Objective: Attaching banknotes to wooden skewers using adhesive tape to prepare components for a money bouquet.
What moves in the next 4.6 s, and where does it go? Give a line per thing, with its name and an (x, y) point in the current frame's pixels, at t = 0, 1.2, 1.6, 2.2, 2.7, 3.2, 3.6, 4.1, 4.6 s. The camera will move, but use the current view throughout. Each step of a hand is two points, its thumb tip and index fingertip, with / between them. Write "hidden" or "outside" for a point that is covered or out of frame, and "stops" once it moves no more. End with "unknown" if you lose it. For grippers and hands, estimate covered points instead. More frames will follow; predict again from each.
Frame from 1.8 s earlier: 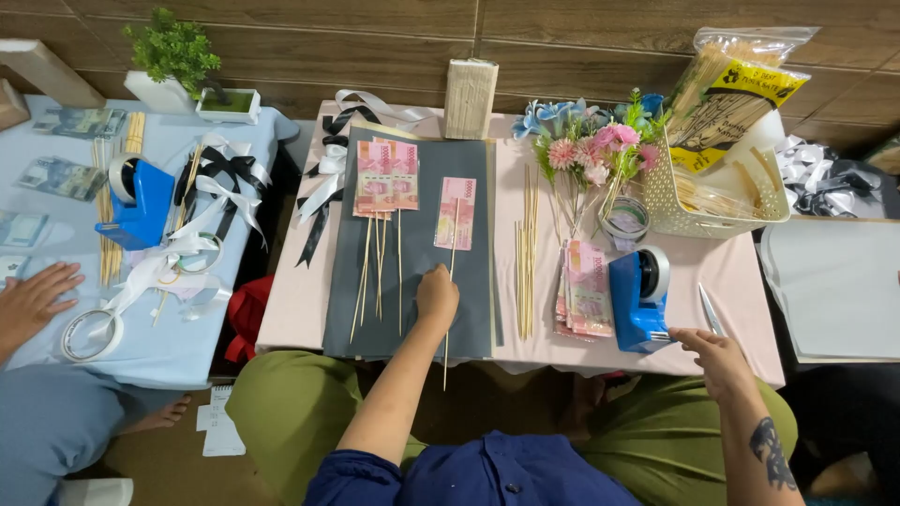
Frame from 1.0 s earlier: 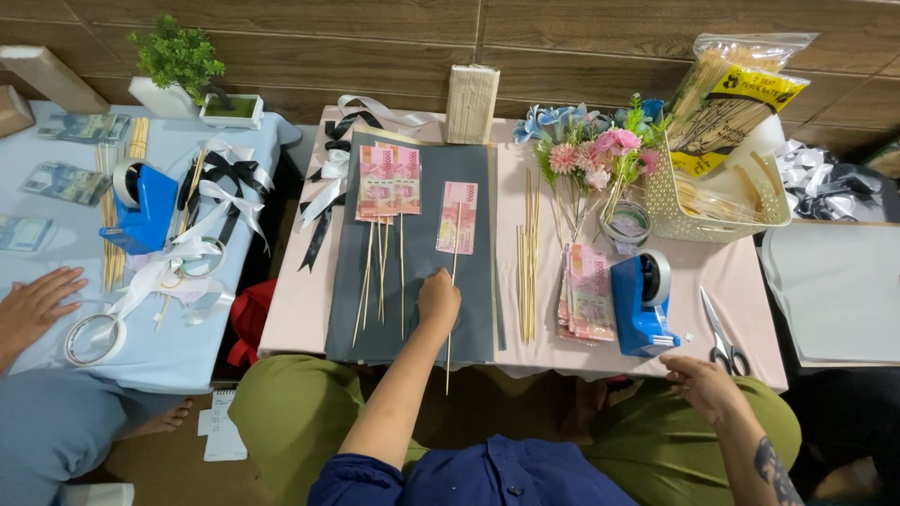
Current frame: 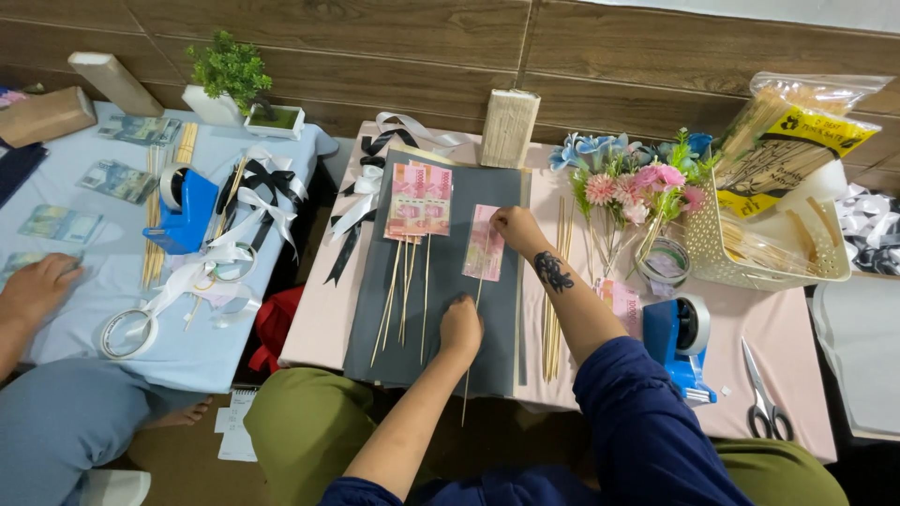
piece of clear tape: hidden hidden hidden hidden hidden hidden (717, 406) (706, 415) (589, 385)
right hand: (499, 222)/(493, 227) (491, 234)/(486, 232) (486, 241)/(484, 234) (664, 309)/(659, 299) (725, 395)/(711, 388) (727, 392)/(718, 395) (727, 406)/(717, 408) (724, 409)/(710, 413) (591, 388)/(589, 390)

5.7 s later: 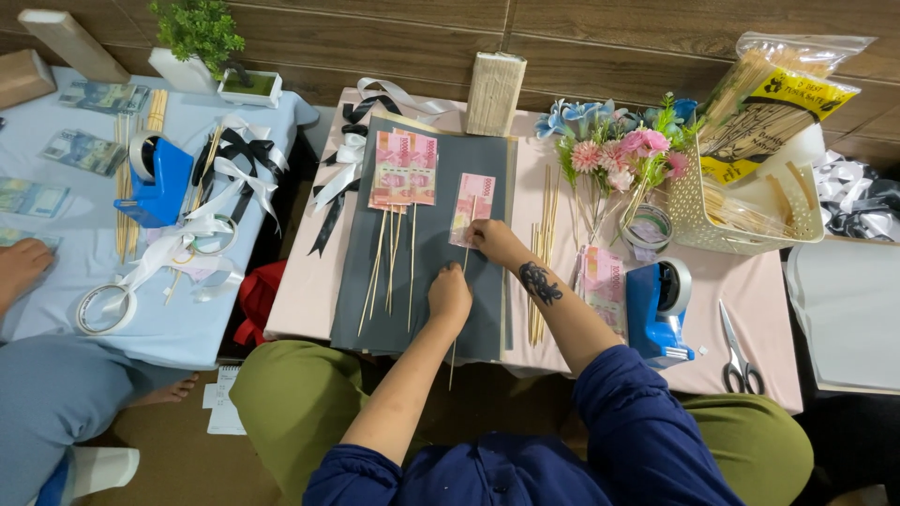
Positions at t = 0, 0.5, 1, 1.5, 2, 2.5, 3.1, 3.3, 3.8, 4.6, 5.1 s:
pink banknote: (472, 209) (472, 209) (472, 209) (472, 209) (491, 189) (415, 170) stops
wooden skewer: (461, 292) (462, 293) (462, 293) (463, 294) (460, 260) (411, 241) stops
pink banknote: hidden hidden hidden hidden (610, 294) (610, 294) (610, 294) (610, 294) (608, 285) (540, 263) (471, 218)
left hand: (463, 286)/(456, 275) (462, 285)/(455, 273) (463, 286)/(456, 273) (461, 284)/(456, 274) (457, 264)/(459, 262) (409, 228)/(408, 228) (403, 235)/(396, 232) (405, 237)/(399, 236) (406, 240)/(401, 237) (529, 273)/(525, 264) (458, 228)/(451, 215)
right hand: (472, 239)/(469, 242) (472, 240)/(472, 238) (473, 241)/(467, 244) (477, 254)/(465, 245) (513, 287)/(503, 271) (587, 333)/(584, 323) (603, 337)/(600, 324) (591, 331)/(603, 321) (584, 306)/(611, 294) (550, 273)/(555, 267) (548, 284)/(554, 290)

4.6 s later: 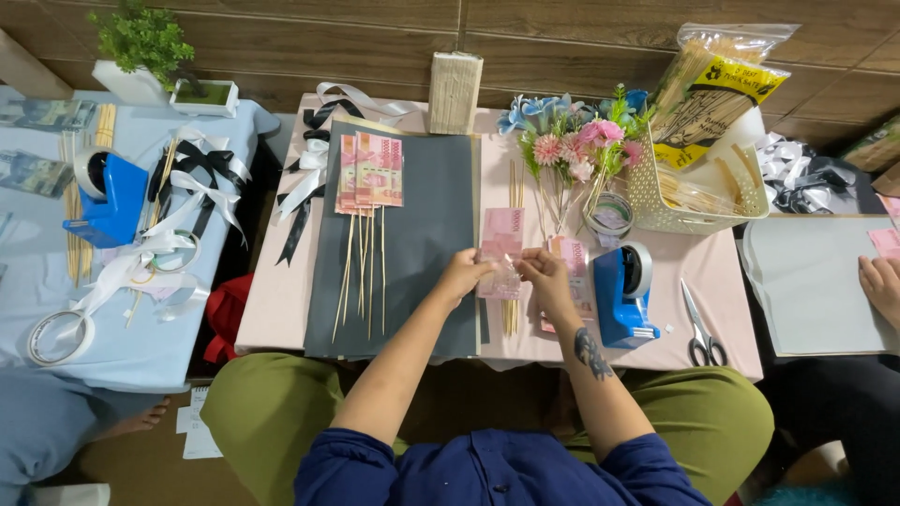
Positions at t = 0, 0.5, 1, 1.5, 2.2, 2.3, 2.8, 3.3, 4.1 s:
pink banknote: (501, 253) (430, 217) (432, 220) (437, 205) stops
wooden skewer: hidden hidden hidden (468, 244) (435, 284) (436, 285) (446, 264) (444, 277) (434, 283)
left hand: (495, 265)/(492, 257) (423, 226)/(416, 213) (425, 227)/(408, 207) (471, 251)/(467, 248) (433, 274)/(432, 271) (434, 275)/(433, 273) (446, 264)/(444, 260) (444, 277)/(442, 275) (432, 279)/(431, 281)
right hand: (514, 264)/(519, 257) (515, 275)/(521, 280) (519, 273)/(522, 281) (480, 294)/(479, 302) (461, 247)/(444, 232) (463, 241)/(447, 226) (450, 242)/(445, 246) (445, 253)/(442, 257) (654, 305)/(664, 308)

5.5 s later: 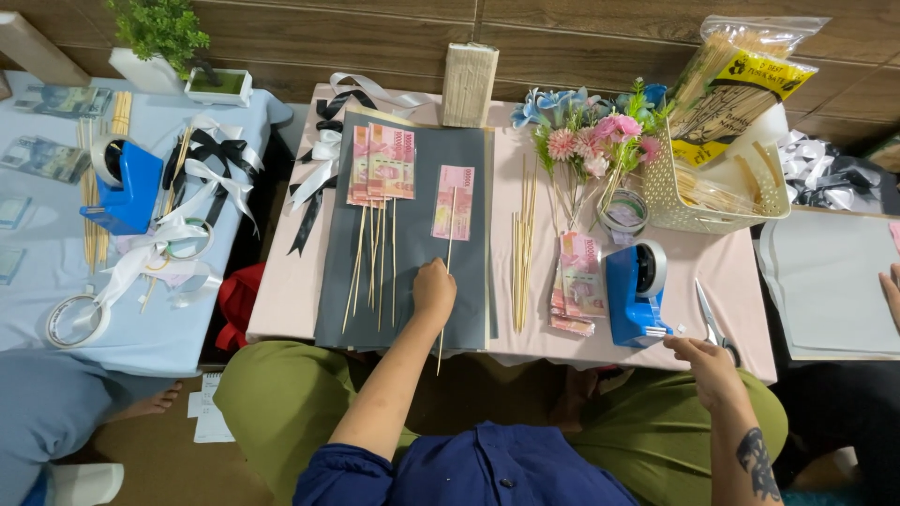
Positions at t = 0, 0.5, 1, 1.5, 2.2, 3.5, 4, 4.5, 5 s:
piece of clear tape: (664, 340) (646, 352) (498, 225) (447, 178) (447, 179) (447, 184) hidden hidden hidden
right hand: (673, 339)/(668, 343) (659, 353)/(650, 353) (503, 224)/(498, 226) (453, 180)/(448, 183) (454, 182)/(449, 184) (461, 194)/(444, 192) (658, 306)/(661, 300) (668, 325)/(659, 326) (672, 330)/(665, 335)

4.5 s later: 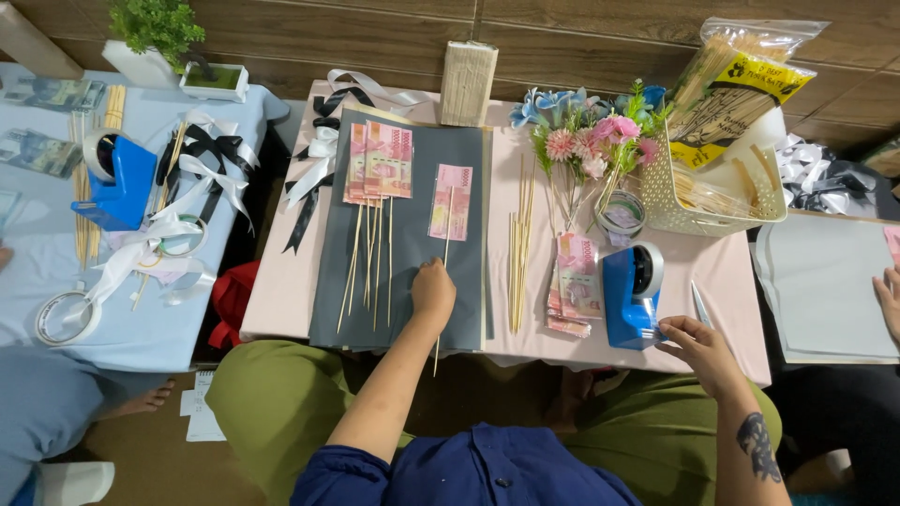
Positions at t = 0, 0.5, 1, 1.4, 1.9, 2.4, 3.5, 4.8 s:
piece of clear tape: hidden hidden (663, 343) (660, 347) (612, 364) (457, 229) (446, 225) (444, 229)
right hand: (667, 326)/(658, 327) (671, 332)/(663, 336) (667, 344)/(661, 347) (671, 347)/(663, 349) (618, 361)/(611, 367) (465, 232)/(462, 236) (450, 233)/(452, 233) (453, 239)/(441, 240)

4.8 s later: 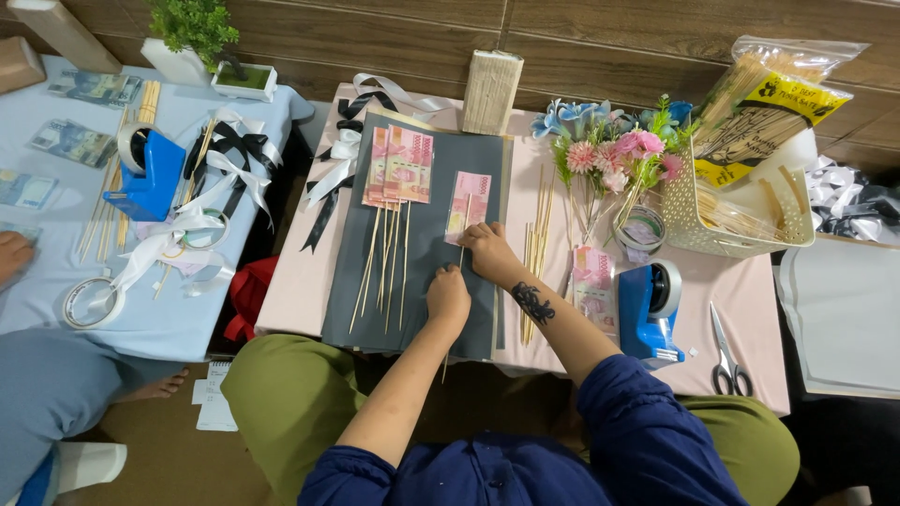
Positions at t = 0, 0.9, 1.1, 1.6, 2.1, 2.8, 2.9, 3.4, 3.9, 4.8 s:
pink banknote: (468, 208) (505, 181) (508, 183) (502, 191) (504, 184) (430, 147) (417, 144) (405, 158) stops
wooden skewer: (457, 288) (476, 274) (479, 275) (482, 284) (484, 274) (424, 228) (412, 225) (398, 236) stops
pink banknote: hidden hidden hidden hidden (599, 287) (599, 287) (599, 287) (599, 287) (596, 283) (478, 238)
left hand: (453, 285)/(451, 273) (477, 279)/(475, 279) (482, 280)/(479, 282) (483, 287)/(483, 289) (479, 295)/(475, 300) (418, 244)/(418, 247) (407, 237)/(407, 241) (389, 236)/(389, 241) (402, 234)/(390, 239) (473, 249)/(465, 227)
right hand: (473, 245)/(460, 245) (480, 255)/(477, 263) (481, 259)/(479, 267) (483, 266)/(482, 277) (485, 258)/(485, 269) (530, 288)/(529, 284) (559, 299)/(559, 294) (595, 326)/(593, 310) (589, 325)/(591, 315) (539, 285)/(540, 281)

